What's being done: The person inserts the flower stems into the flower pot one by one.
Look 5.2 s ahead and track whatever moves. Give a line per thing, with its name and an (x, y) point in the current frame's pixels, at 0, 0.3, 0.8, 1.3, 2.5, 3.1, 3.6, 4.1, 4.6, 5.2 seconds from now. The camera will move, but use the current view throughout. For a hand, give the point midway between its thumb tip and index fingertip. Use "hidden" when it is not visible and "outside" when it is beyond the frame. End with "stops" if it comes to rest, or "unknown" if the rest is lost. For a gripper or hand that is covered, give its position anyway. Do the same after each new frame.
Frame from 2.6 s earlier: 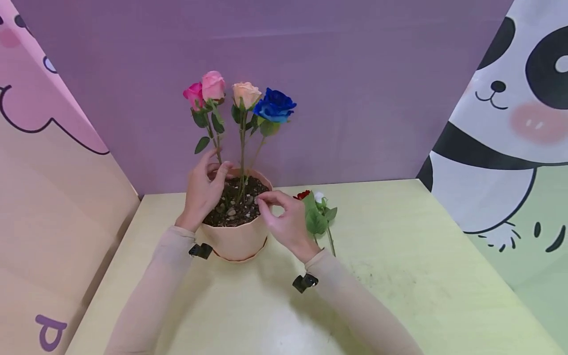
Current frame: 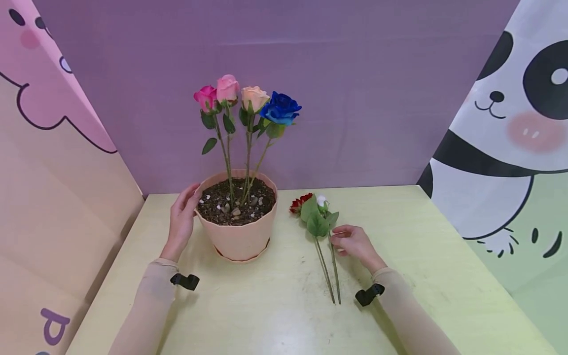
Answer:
white rose with green stem: (331, 242) (331, 241) (337, 230) (341, 212) (340, 139) (294, 133) (280, 142) (264, 145) (252, 144) (260, 142)
right hand: (340, 234) (338, 235) (345, 223) (350, 206) (337, 151) (300, 148) (285, 158) (275, 166) (269, 172) (278, 170)

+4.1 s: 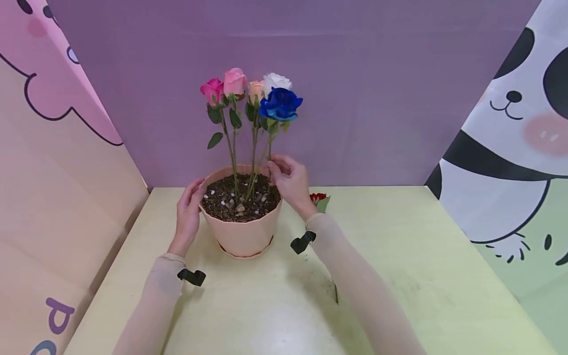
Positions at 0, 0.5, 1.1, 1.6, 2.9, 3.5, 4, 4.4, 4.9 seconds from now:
white rose with green stem: (270, 141) (258, 140) (266, 138) stops
red gerbera flower with leafy stem: (321, 204) (321, 204) (321, 204) (321, 204) (321, 204) (323, 236) (324, 237) (324, 236) (325, 228)
right hand: (280, 162) (274, 168) (284, 167) (296, 168) (333, 210) (334, 231) (334, 240) (333, 242) (335, 234)

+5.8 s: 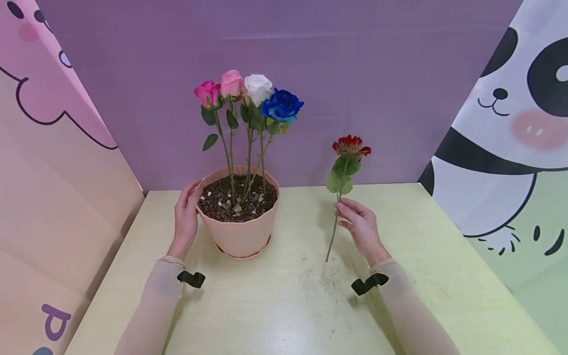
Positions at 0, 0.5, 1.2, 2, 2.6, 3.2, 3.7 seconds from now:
red gerbera flower with leafy stem: (340, 191) (349, 174) (369, 158) (280, 147) (236, 150) stops
right hand: (347, 201) (349, 189) (343, 166) (276, 175) (253, 176) (254, 176) (258, 182)

